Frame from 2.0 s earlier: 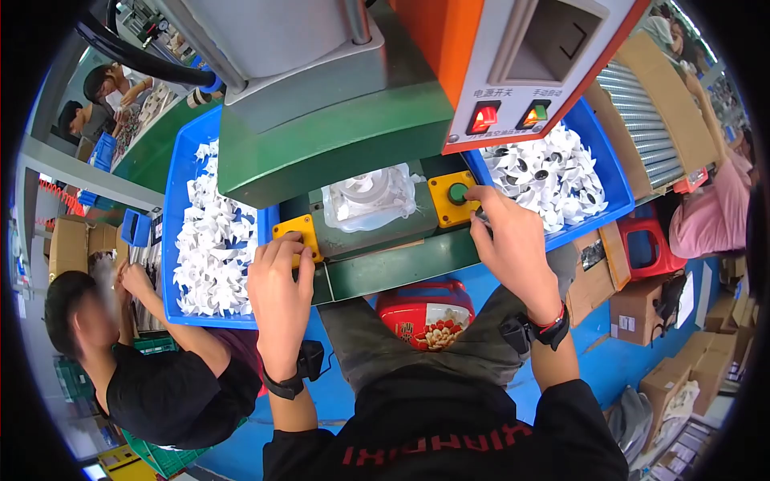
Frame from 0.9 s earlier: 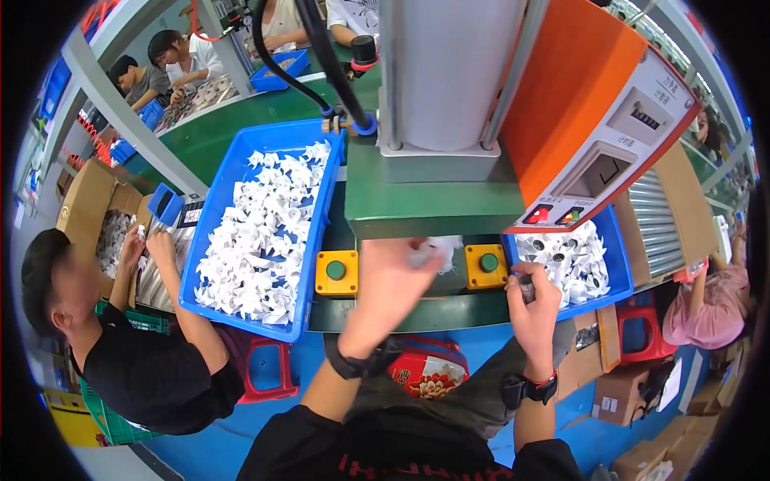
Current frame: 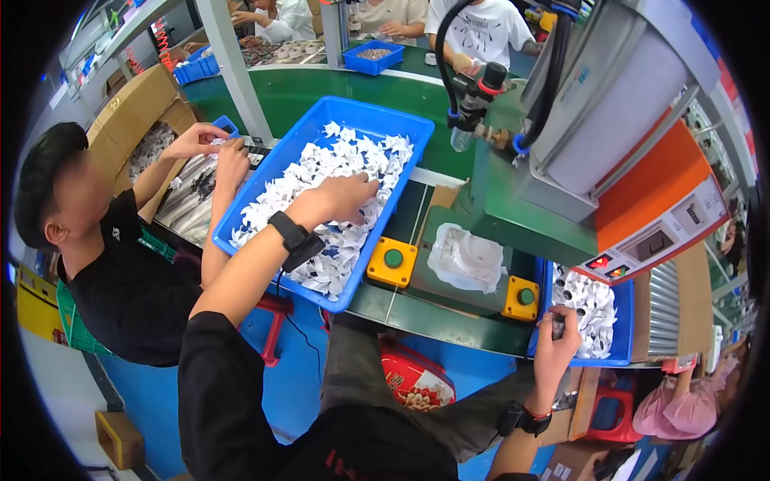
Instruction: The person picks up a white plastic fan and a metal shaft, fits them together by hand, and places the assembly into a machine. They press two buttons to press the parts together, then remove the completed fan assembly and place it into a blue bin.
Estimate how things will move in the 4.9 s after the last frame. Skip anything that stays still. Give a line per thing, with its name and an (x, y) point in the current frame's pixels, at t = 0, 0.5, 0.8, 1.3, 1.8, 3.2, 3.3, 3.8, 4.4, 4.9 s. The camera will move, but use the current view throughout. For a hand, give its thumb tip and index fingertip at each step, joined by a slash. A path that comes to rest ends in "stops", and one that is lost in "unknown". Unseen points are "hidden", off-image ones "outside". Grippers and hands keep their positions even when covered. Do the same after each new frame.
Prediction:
white plastic fan: hidden hidden (362, 190) hidden hidden (480, 244) (476, 245) (476, 245) (476, 245) (462, 244)
stack of metal rings: (557, 326) (556, 323) (557, 324) (557, 325) (560, 321) (529, 291) (525, 287) (509, 255) (557, 317) (563, 310)
left hand: (358, 219)/(372, 194) (371, 215)/(378, 186) (360, 207)/(368, 179) (351, 221)/(366, 199) (365, 233)/(364, 209) (447, 248)/(484, 232) (433, 242)/(465, 227) (380, 270)/(388, 267) (430, 256)/(426, 242) (469, 244)/(459, 229)
right hand: (551, 314)/(552, 312) (551, 310)/(553, 311) (551, 313)/(554, 312) (550, 312)/(553, 311) (550, 310)/(553, 308) (529, 279)/(538, 264) (525, 275)/(530, 258) (492, 248)/(494, 234) (551, 308)/(556, 299) (562, 302)/(562, 295)

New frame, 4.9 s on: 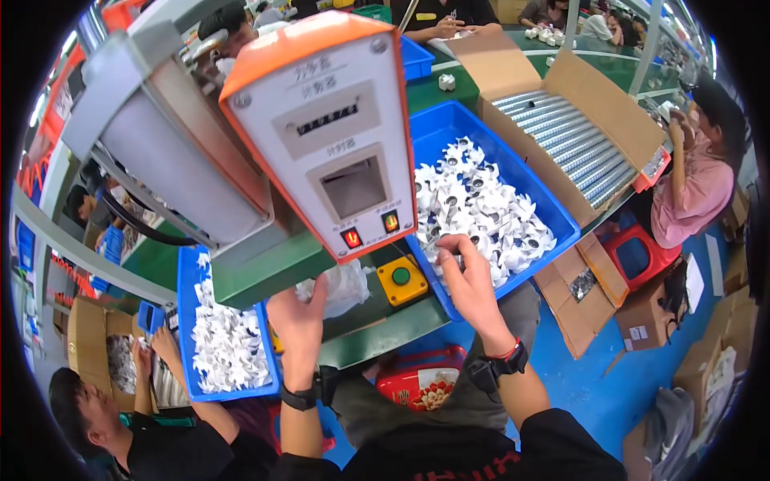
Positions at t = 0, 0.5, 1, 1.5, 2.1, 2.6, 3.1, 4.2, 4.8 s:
white plastic fan: (315, 285) (409, 239) hidden hidden hidden hidden hidden hidden hidden
stack of metal rings: (455, 259) (472, 241) (446, 244) (428, 252) (403, 262) (431, 253) (456, 243) (466, 249) (470, 251)
left hand: (324, 278)/(309, 273) (425, 235)/(412, 231) (346, 279)/(344, 252) (346, 287)/(339, 263) (321, 319)/(305, 299) (295, 323)/(282, 308) (327, 275)/(316, 271) (264, 317)/(260, 301) (268, 318)/(270, 315)
right hand: (446, 253)/(443, 246) (465, 244)/(476, 231) (434, 252)/(437, 236) (329, 261)/(328, 238) (391, 266)/(385, 243) (421, 272)/(411, 254) (451, 246)/(450, 226) (464, 234)/(466, 225) (465, 230)/(467, 224)

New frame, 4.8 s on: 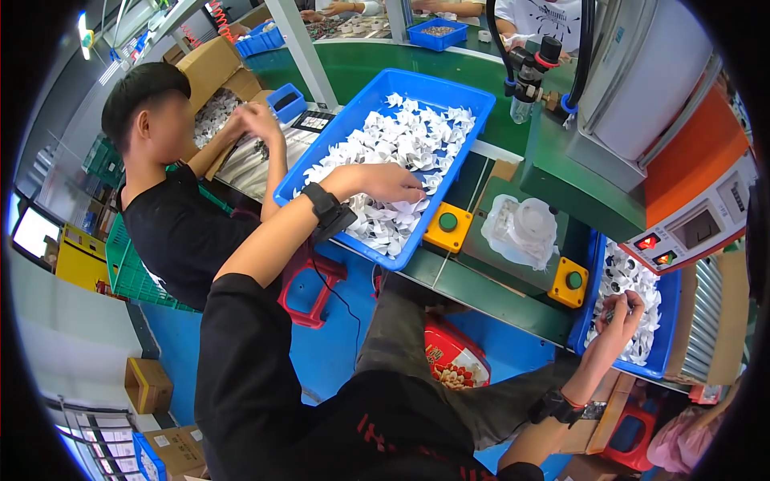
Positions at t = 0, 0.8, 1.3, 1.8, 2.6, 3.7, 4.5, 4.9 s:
white plastic fan: hidden hidden hidden hidden (500, 191) hidden (424, 206) hidden
stack of metal rings: (614, 310) (614, 309) (610, 301) (606, 296) (615, 301) (618, 296) (574, 223) (577, 261)
left hand: (424, 198)/(420, 196) (407, 197)/(417, 185) (408, 178)/(416, 167) (409, 169)/(409, 160) (538, 208)/(529, 200) (541, 209)/(536, 191) (441, 207)/(442, 197) (429, 228)/(441, 223)
right hand: (627, 294)/(628, 291) (625, 294)/(627, 289) (610, 294)/(612, 289) (604, 289)/(607, 287) (620, 291)/(624, 287) (612, 288)/(618, 279) (552, 210)/(558, 204) (566, 254)/(572, 241)

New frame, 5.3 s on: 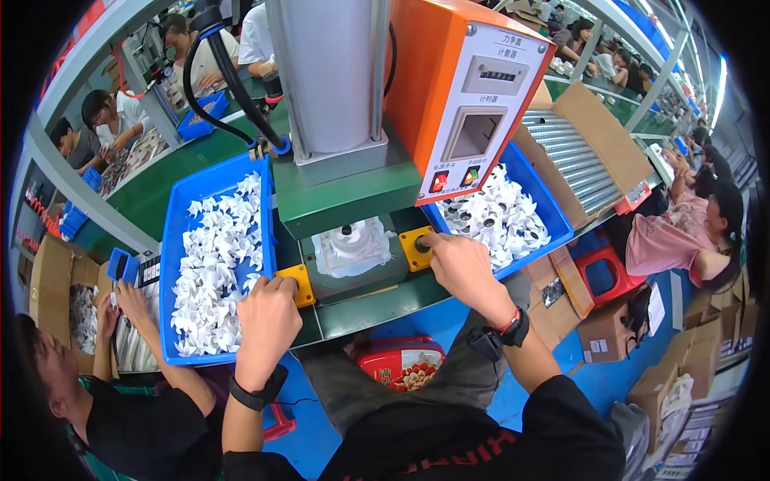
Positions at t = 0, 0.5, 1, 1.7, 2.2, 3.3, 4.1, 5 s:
white plastic fan: (349, 234) (334, 239) (365, 233) (451, 231) hidden hidden hidden hidden
white plastic fan: hidden hidden hidden hidden (322, 244) (362, 226) (362, 226) hidden
stack of metal rings: (437, 236) (462, 247) (485, 234) (491, 223) (485, 232) hidden (478, 232) (478, 231)
left hand: (286, 300)/(292, 291) (341, 239)/(333, 224) (378, 228)/(365, 231) (458, 241)/(450, 215) (345, 249)/(324, 216) (310, 277)/(297, 255) (327, 252)/(316, 236) (421, 247)/(435, 223)
right hand: (445, 252)/(434, 242) (453, 239)/(452, 231) (477, 231)/(480, 208) (495, 220)/(494, 211) (473, 233)/(485, 218) (406, 231)/(404, 214) (456, 237)/(458, 225) (472, 231)/(471, 214)

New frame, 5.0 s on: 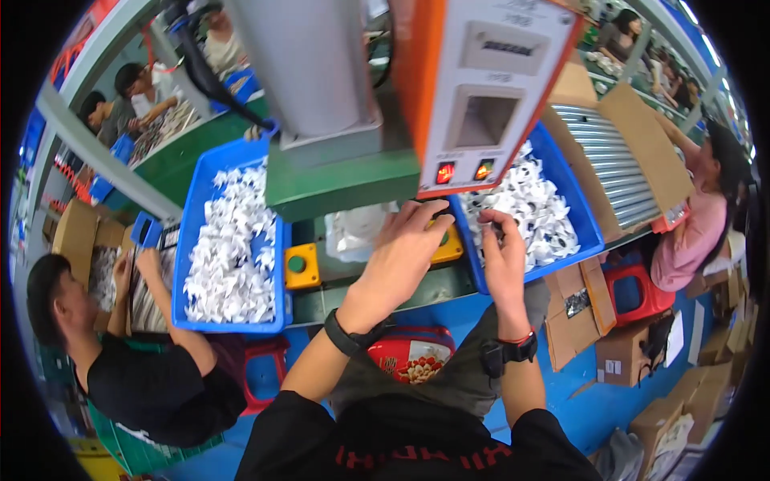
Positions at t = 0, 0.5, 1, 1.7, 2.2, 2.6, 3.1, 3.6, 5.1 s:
stack of metal rings: (496, 230) (391, 208) (448, 227) (473, 226) hidden hidden hidden hidden hidden
left hand: (431, 242)/(448, 217) (405, 241)/(403, 213) (344, 270)/(336, 253) (317, 254)/(308, 238) (362, 227)/(347, 211) (455, 250)/(458, 236) (262, 265)/(263, 247) (263, 281)/(266, 263) (323, 289)/(314, 264)
right hand: (489, 230)/(490, 211) (371, 212)/(374, 190) (431, 228)/(441, 207) (459, 227)/(465, 212) (519, 212)/(523, 213) (519, 213)/(520, 214) (501, 215)/(504, 208) (477, 224)/(480, 216) (401, 222)/(406, 200)

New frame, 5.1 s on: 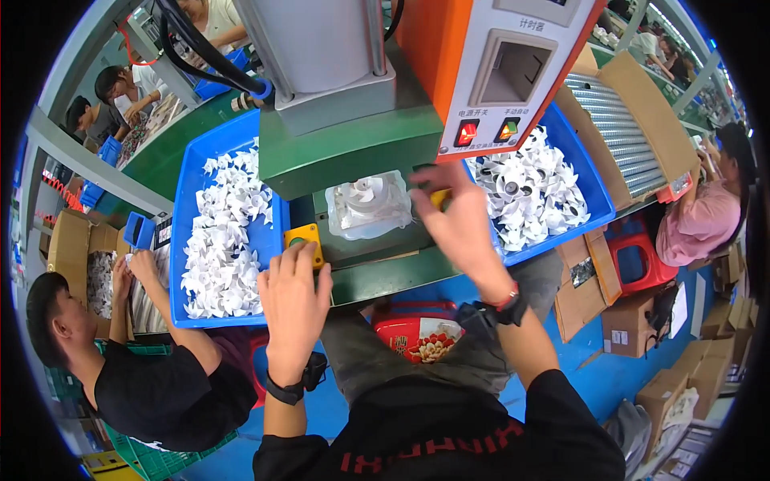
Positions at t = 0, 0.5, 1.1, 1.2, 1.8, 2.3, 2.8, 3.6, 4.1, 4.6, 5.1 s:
white plastic fan: (366, 192) (366, 192) (366, 192) (366, 192) (398, 212) (498, 189) hidden hidden hidden hidden hidden
left hand: (330, 269)/(319, 243) (314, 242)/(305, 232) (341, 202)/(327, 187) (353, 188)/(338, 174) (420, 228)/(398, 200) (507, 204)/(500, 178) (514, 221)/(506, 191) (511, 218)/(508, 193) stops
right hand: (412, 193)/(417, 168) (461, 224)/(463, 203) (476, 217)/(481, 196) (488, 204)/(492, 184) (525, 178)/(532, 163) (566, 173)/(565, 165) (603, 87)/(606, 84) (592, 91)/(597, 85) (587, 93)/(587, 84) stops

